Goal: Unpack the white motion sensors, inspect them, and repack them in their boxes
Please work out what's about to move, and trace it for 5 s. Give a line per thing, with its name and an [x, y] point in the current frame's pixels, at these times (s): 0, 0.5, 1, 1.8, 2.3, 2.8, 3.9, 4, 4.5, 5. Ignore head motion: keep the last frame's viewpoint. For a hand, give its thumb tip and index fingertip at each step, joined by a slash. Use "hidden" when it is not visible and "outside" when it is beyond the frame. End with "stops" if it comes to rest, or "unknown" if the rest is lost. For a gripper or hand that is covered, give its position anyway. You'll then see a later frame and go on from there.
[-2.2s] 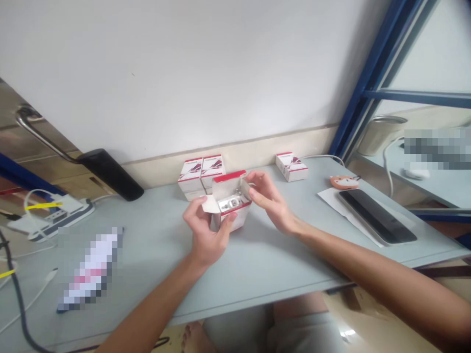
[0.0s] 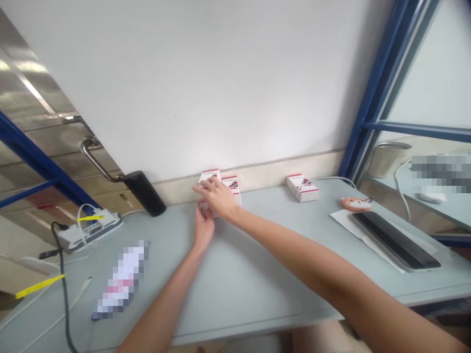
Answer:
red and white sensor box: [302, 187] [297, 184] [248, 212] [268, 238] [250, 228] [250, 227] [249, 221] stops
small white mounting bracket: hidden hidden hidden [264, 250] [249, 232] [246, 229] hidden hidden hidden hidden
left hand: [212, 206]/[206, 200] [216, 210]/[202, 198] [248, 221]/[226, 195] [262, 250]/[261, 249] [255, 237]/[252, 221] [257, 236]/[240, 230] [252, 234]/[250, 214] [251, 233]/[246, 211] [250, 233]/[249, 217] [246, 231]/[253, 225]
right hand: [203, 198]/[193, 187] [298, 189]/[304, 180] [258, 215]/[245, 215] [257, 207]/[256, 209] [267, 222]/[262, 219] [257, 228]/[254, 224] [265, 223]/[256, 217] [267, 217]/[255, 212] [267, 211]/[263, 213] [266, 214]/[259, 215]

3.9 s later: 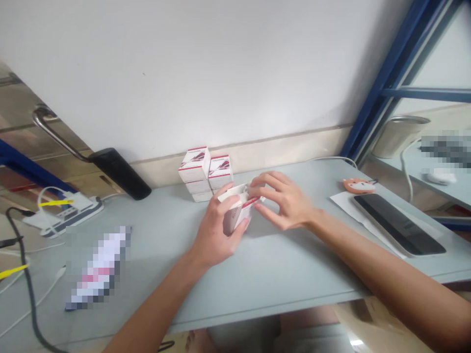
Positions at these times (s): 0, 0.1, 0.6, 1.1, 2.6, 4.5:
red and white sensor box: [237, 208] [237, 206] [238, 206] [234, 205] [239, 210] [281, 174]
left hand: [243, 220]/[240, 199] [241, 219]/[235, 195] [240, 220]/[238, 202] [235, 217]/[243, 211] [240, 221]/[261, 222] [266, 172]/[275, 169]
right hand: [258, 208]/[247, 202] [260, 202]/[246, 196] [260, 195]/[256, 197] [259, 198]/[251, 199] [248, 198]/[243, 195] [336, 138]/[331, 141]

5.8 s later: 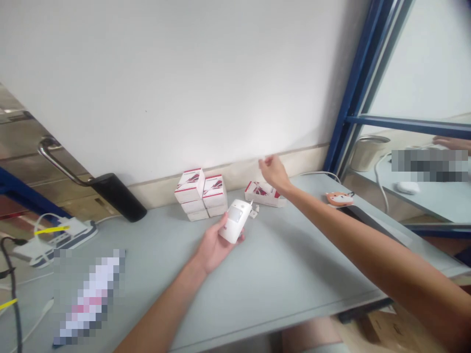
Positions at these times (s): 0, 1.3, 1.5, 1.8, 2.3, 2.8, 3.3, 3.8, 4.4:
white motion sensor: [235, 221] [236, 223] [239, 222] [244, 232] [247, 236] [246, 235] [242, 229] [234, 221] [228, 218]
clear plastic bag: [251, 172] [236, 193] stops
left hand: [229, 213]/[236, 214] [228, 219]/[242, 210] [231, 218]/[247, 214] [236, 222]/[255, 224] [239, 227]/[256, 228] [238, 228]/[254, 224] [235, 224]/[250, 222] [225, 218]/[241, 214] [222, 217]/[226, 207]
right hand: [260, 161]/[264, 162] [244, 197]/[251, 213] [251, 189]/[253, 203] [296, 150]/[291, 163] [312, 145]/[314, 161] [300, 161]/[309, 166] [267, 184]/[278, 190] [253, 200]/[258, 202] [245, 193]/[245, 194]

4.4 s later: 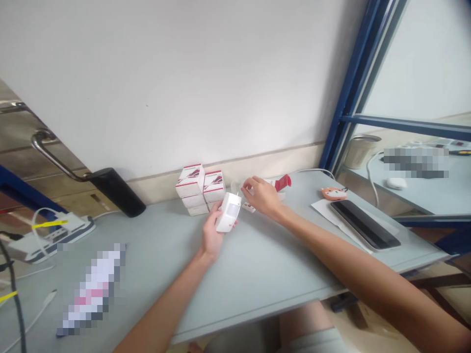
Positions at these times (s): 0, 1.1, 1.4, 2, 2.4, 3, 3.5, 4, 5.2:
white motion sensor: [229, 212] [229, 211] [230, 214] [229, 211] [233, 209] [234, 207] [229, 209] [219, 201] [227, 205]
clear plastic bag: [237, 185] [243, 178] [232, 184] [235, 186] [226, 195] [233, 204] [227, 206] [218, 200] [227, 205]
left hand: [223, 210]/[227, 201] [224, 207]/[226, 194] [228, 206]/[226, 198] [225, 206]/[229, 200] [232, 216]/[233, 208] [241, 222]/[235, 206] [232, 207]/[230, 205] [216, 197]/[216, 190] [205, 197]/[231, 202]
right hand: [245, 188]/[245, 189] [240, 202]/[238, 204] [240, 203]/[236, 201] [236, 200]/[236, 203] [237, 208]/[238, 202] [239, 218]/[245, 212] [238, 223]/[247, 217] [237, 199]/[241, 189] [245, 192]/[247, 196]

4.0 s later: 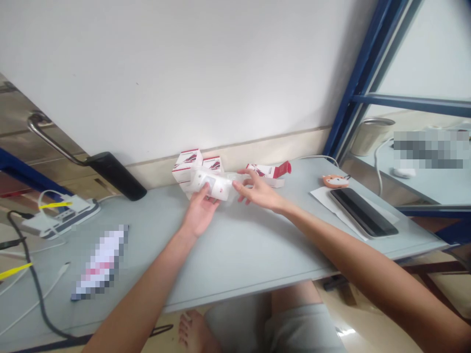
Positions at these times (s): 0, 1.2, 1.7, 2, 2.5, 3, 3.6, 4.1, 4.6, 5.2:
red and white sensor box: [266, 174] [266, 174] [266, 174] [266, 174] [266, 174] [267, 147] [228, 207] [225, 208] [219, 204] [215, 204]
white motion sensor: [213, 186] [221, 191] [221, 187] [216, 207] [243, 160] [301, 123] [236, 171] [225, 184] [219, 200] hidden
clear plastic bag: [213, 185] [221, 191] [221, 187] [216, 205] [243, 160] [303, 122] [236, 170] [225, 182] [219, 199] hidden
small white mounting bracket: [246, 192] [246, 192] [246, 192] [246, 192] [246, 192] [246, 192] hidden hidden [242, 196] [218, 204]
left hand: [210, 182]/[210, 176] [198, 182]/[225, 187] [205, 180]/[219, 189] [209, 184]/[221, 191] [215, 150]/[234, 158] [257, 160]/[256, 158] [218, 203]/[226, 199] [209, 201]/[209, 182] [224, 211]/[197, 201] [231, 216]/[207, 209]
right hand: [232, 185]/[237, 175] [239, 178]/[242, 182] [236, 183]/[240, 185] [222, 226]/[217, 194] [240, 187]/[244, 146] [284, 141]/[318, 112] [236, 192]/[231, 164] [227, 202]/[215, 192] [243, 198]/[242, 197] [227, 205]/[218, 208]

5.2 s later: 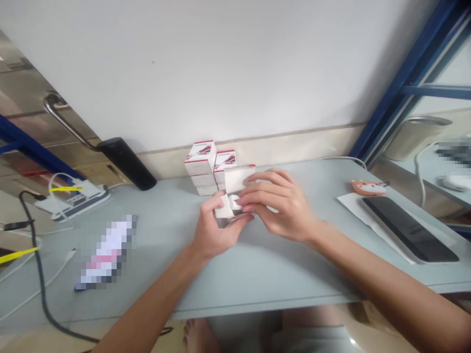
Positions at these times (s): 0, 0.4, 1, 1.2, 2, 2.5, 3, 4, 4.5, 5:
red and white sensor box: [201, 157] [201, 157] [201, 157] [201, 157] [201, 157] [201, 157] [201, 157] [201, 157] [201, 157] [223, 160]
red and white sensor box: [235, 202] [233, 199] [230, 198] [230, 195] [234, 204] [242, 208] [241, 207] [241, 149] [217, 155] [245, 155]
stack of four red and white boxes: [215, 176] [215, 176] [215, 176] [215, 176] [215, 176] [215, 176] [215, 176] [215, 176] [215, 176] [236, 183]
small white mounting bracket: [235, 202] [233, 198] [230, 194] [233, 194] [232, 192] [240, 195] hidden hidden hidden hidden
left hand: [248, 217]/[224, 207] [244, 215]/[220, 206] [235, 205]/[216, 191] [237, 205]/[222, 191] [240, 204]/[204, 187] [242, 208]/[230, 196] [243, 206]/[221, 183] [182, 178]/[181, 174] unknown
right hand: [247, 205]/[238, 208] [248, 215]/[230, 214] [271, 183]/[267, 180] [264, 177]/[267, 177] [250, 195]/[248, 171] [250, 191]/[261, 152] [246, 195]/[246, 188] [244, 172]/[247, 148] [220, 171]/[216, 151] unknown

